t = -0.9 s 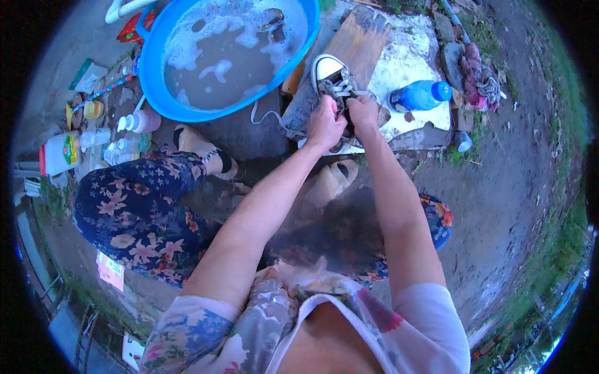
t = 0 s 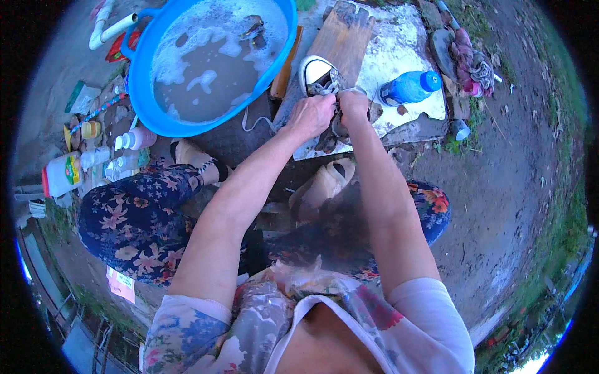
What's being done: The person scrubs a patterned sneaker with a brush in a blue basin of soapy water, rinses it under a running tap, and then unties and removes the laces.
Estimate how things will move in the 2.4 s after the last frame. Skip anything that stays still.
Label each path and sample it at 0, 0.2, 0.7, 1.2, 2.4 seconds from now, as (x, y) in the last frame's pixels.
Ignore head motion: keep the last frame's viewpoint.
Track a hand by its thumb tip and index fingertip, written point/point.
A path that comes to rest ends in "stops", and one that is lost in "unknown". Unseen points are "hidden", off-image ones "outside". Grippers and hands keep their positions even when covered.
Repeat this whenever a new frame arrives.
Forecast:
left hand: (331, 106)/(327, 104) (334, 110)/(329, 106) (332, 109)/(324, 105) (329, 130)/(322, 136) (306, 110)/(310, 109)
right hand: (340, 96)/(338, 94) (338, 95)/(339, 95) (337, 95)/(339, 98) (347, 86)/(351, 89) (344, 96)/(347, 91)

